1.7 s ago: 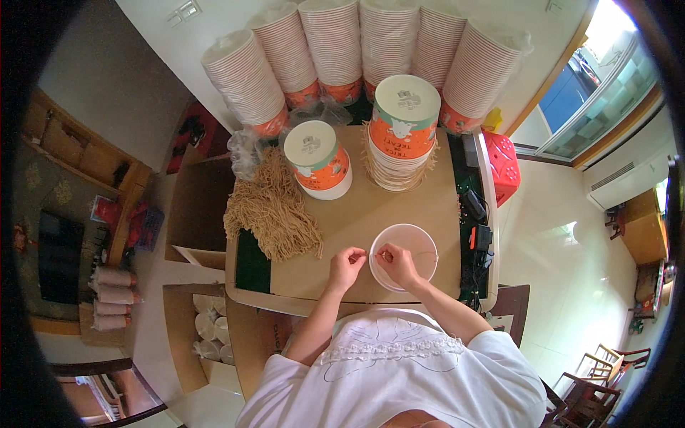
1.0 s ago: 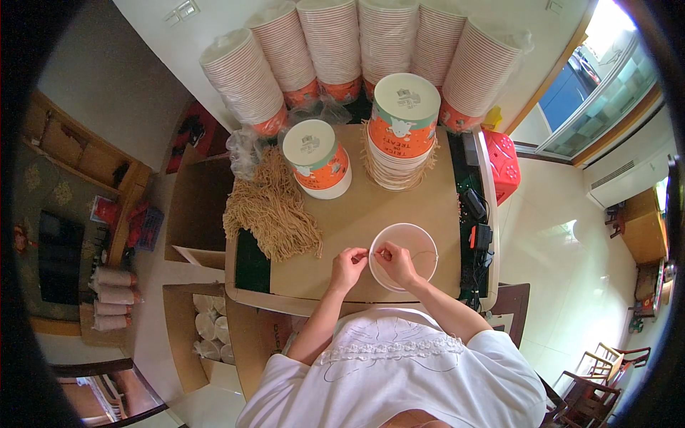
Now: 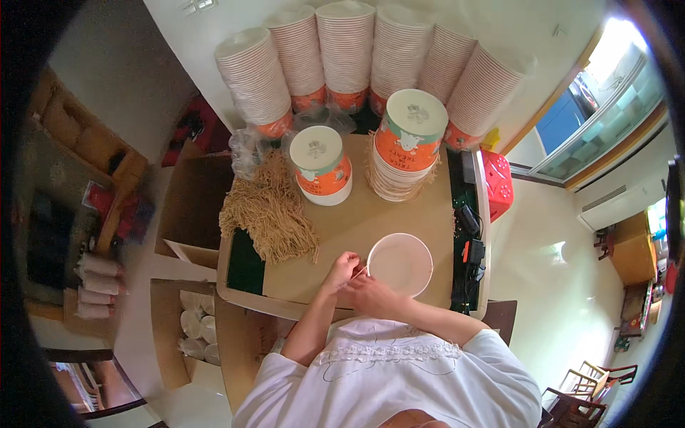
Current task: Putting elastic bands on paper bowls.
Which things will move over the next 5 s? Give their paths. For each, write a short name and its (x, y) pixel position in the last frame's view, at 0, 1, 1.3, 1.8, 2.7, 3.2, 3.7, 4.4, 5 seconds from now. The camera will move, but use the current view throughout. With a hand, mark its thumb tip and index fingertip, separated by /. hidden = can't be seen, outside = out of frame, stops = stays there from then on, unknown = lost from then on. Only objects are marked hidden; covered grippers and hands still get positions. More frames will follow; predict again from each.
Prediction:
orange and white paper bowl: (400, 265) (390, 289) stops
tan elastic string: (361, 272) (376, 255) (382, 251) (382, 252) (387, 249) (381, 246) (384, 247) (386, 248) (381, 253)
left hand: (356, 256)/(358, 255) (369, 248)/(365, 247) (377, 253)/(374, 255) (380, 254)/(375, 255) (385, 247)/(381, 247) (380, 243)/(378, 245) (383, 245)/(378, 246) (386, 247)/(381, 248) (377, 255)/(368, 253)
right hand: (353, 300)/(351, 291) (372, 247)/(374, 249) (386, 228)/(384, 235) (379, 241)/(379, 242) (388, 233)/(388, 234) (387, 237)/(386, 228) (388, 242)/(388, 239) stops

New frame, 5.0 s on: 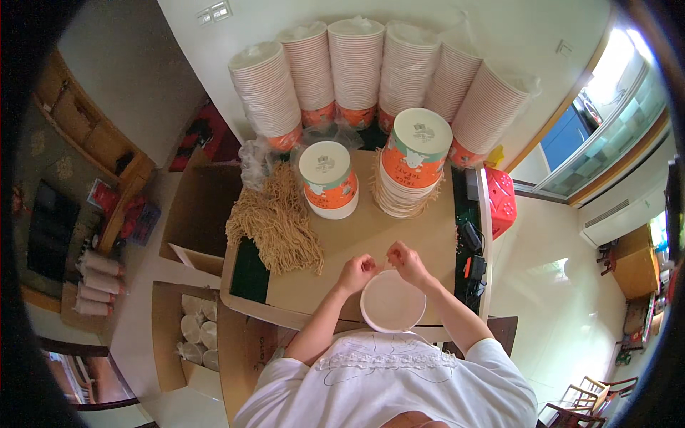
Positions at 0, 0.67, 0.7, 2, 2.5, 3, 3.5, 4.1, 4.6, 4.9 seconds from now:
right hand: (392, 254)/(392, 254) (386, 263)/(386, 261) stops

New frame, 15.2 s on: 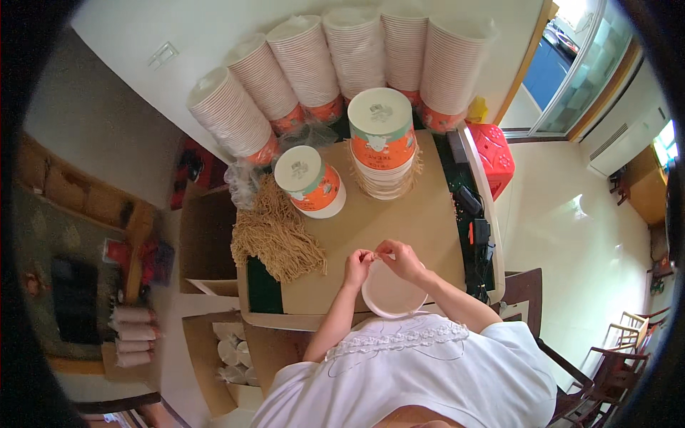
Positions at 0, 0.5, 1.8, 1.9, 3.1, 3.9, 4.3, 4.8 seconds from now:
left hand: (370, 253)/(372, 254) (361, 252)/(362, 251) (354, 257)/(356, 258) (355, 256)/(357, 257) (367, 259)/(369, 257) (363, 256)/(366, 255) (362, 252)/(363, 252) (370, 249)/(371, 247)

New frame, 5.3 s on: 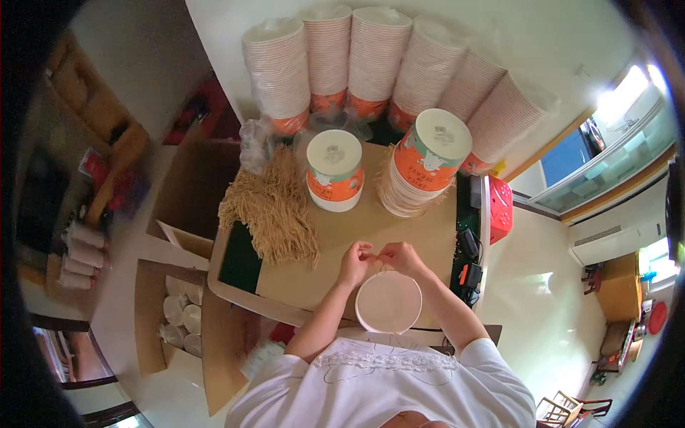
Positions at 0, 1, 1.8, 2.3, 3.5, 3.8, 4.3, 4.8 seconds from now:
orange and white paper bowl: (389, 303) (377, 304) (375, 307) (373, 305) (375, 303) (380, 299) (366, 302) (406, 285)
tan elastic string: (380, 264) (378, 268) (372, 271) (373, 266) (378, 259) (372, 264) (376, 271) (423, 261)
left hand: (373, 257)/(369, 248) (375, 256)/(376, 259) (372, 259)/(369, 259) (370, 253)/(368, 253) (368, 252)/(368, 248) (357, 260)/(356, 258) (362, 279)/(361, 273) (396, 289)/(410, 278)
right hand: (381, 259)/(381, 257) (385, 261)/(382, 268) (383, 272)/(383, 278) (382, 266)/(378, 273) (391, 268)/(389, 269) (399, 268)/(397, 274) (387, 283)/(388, 282) (425, 270)/(415, 247)

